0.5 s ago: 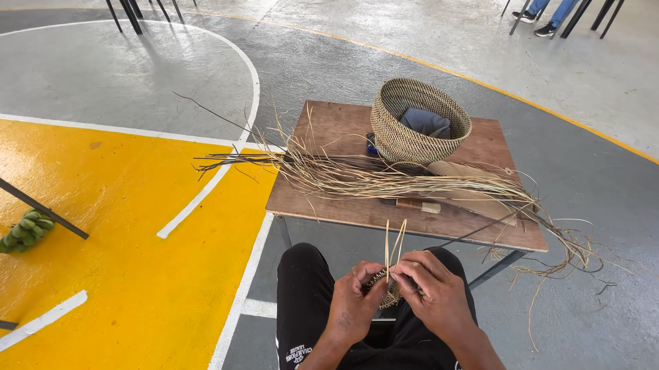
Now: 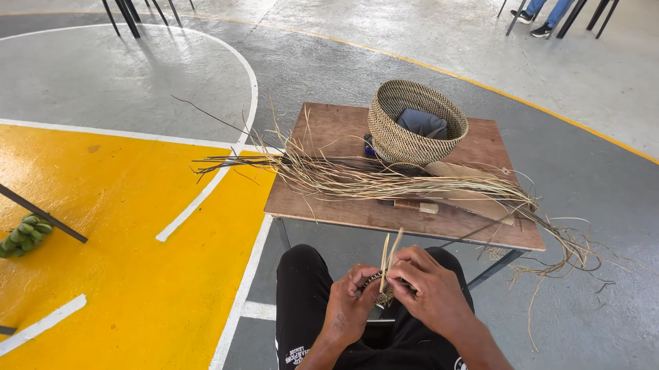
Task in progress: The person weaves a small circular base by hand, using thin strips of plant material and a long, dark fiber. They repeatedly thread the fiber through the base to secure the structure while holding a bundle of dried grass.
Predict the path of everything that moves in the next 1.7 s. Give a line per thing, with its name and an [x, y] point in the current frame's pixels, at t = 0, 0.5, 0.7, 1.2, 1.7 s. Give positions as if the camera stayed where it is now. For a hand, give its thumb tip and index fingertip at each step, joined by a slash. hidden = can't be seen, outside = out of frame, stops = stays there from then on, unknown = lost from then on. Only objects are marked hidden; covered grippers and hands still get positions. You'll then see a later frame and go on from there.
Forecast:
small woven circular base: [381, 290] [384, 293] [386, 297] [392, 297] [393, 294]
thin pale weaving strip: [389, 254] [376, 280] [380, 282] [410, 254] [420, 229]
left hand: [382, 284]/[384, 278] [380, 293]/[383, 286] [386, 300]/[387, 291] [386, 300]/[391, 294] [384, 294]/[388, 290]
right hand: [391, 283]/[394, 275] [390, 279]/[388, 276] [397, 264]/[396, 272] [419, 232]/[416, 244] [401, 251]/[402, 254]

